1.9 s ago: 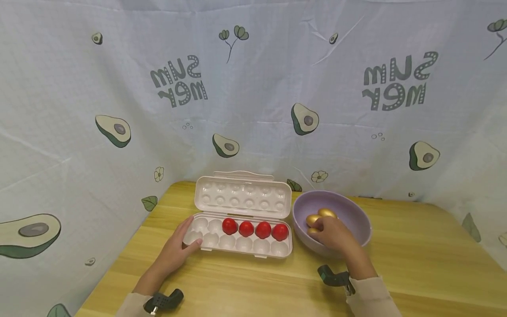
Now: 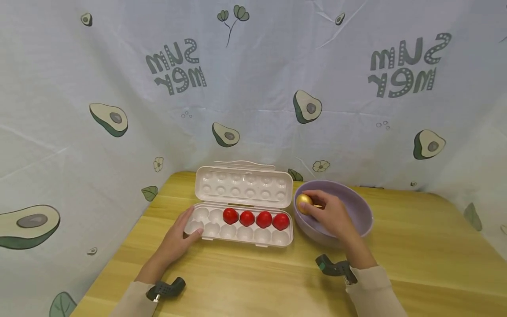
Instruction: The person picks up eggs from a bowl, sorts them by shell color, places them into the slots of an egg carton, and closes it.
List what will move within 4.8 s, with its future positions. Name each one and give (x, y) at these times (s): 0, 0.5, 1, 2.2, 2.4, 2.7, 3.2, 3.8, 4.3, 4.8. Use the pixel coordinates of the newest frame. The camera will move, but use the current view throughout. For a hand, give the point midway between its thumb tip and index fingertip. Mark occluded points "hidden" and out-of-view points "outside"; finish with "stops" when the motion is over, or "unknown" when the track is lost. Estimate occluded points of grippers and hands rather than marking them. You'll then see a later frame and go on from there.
golden egg: (304, 203) (299, 203) (287, 208) (280, 220) (279, 222) (278, 227) (277, 231) (277, 233) stops
right hand: (312, 202) (306, 200) (293, 205) (285, 216) (283, 221) (282, 226) (281, 232) (282, 235) (282, 237) (284, 233)

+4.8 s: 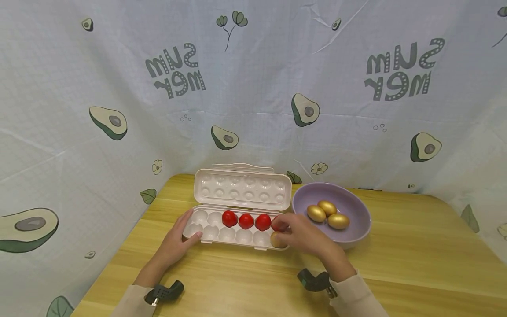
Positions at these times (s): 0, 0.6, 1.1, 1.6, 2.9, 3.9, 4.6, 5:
right hand: (283, 235) (294, 219) (309, 210) (314, 210) (318, 210) (315, 216) stops

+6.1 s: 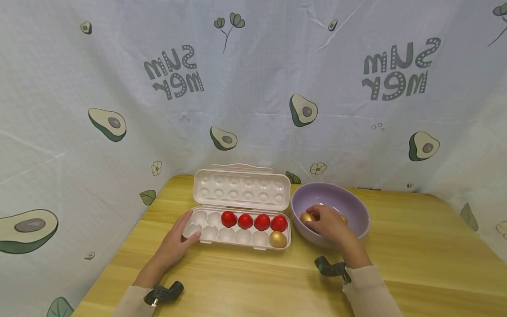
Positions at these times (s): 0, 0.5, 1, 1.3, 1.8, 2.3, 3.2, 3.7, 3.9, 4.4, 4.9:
golden egg: (308, 219) (307, 216) (307, 212) (307, 207) (307, 203) (306, 201) (296, 203) (291, 204) (289, 205) (286, 205) (284, 206)
right hand: (315, 219) (314, 215) (315, 211) (316, 207) (316, 202) (314, 200) (304, 201) (298, 203) (296, 203) (293, 204) (291, 205)

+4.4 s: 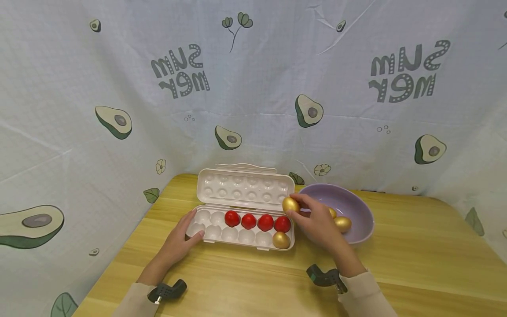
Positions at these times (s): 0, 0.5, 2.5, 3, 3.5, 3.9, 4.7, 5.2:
golden egg: (291, 206) (289, 207) (281, 211) (278, 214) (276, 217) (275, 217) (274, 221) (272, 223)
right hand: (298, 205) (296, 206) (288, 210) (284, 214) (282, 216) (281, 217) (280, 222) (278, 225)

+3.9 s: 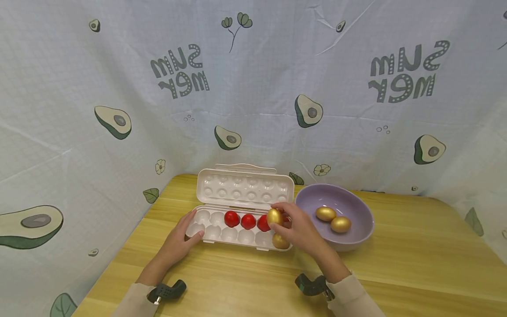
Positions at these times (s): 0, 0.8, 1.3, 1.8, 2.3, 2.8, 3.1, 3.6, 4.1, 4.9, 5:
golden egg: (275, 217) (273, 221) (272, 223) (269, 228) (267, 230) (263, 236) stops
right hand: (280, 218) (279, 222) (278, 225) (275, 229) (273, 233) (274, 234) (273, 234) (276, 228) (282, 223) (310, 206) (318, 203)

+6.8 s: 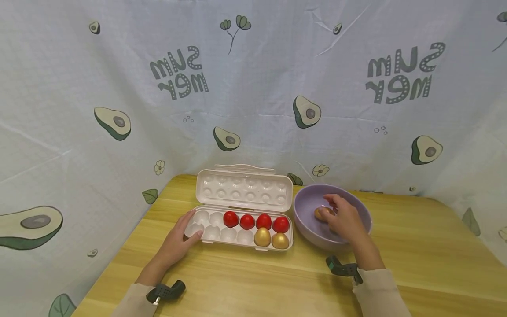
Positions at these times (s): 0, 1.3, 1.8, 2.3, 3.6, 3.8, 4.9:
right hand: (332, 205) (326, 210) (325, 212) (323, 215) (322, 220) stops

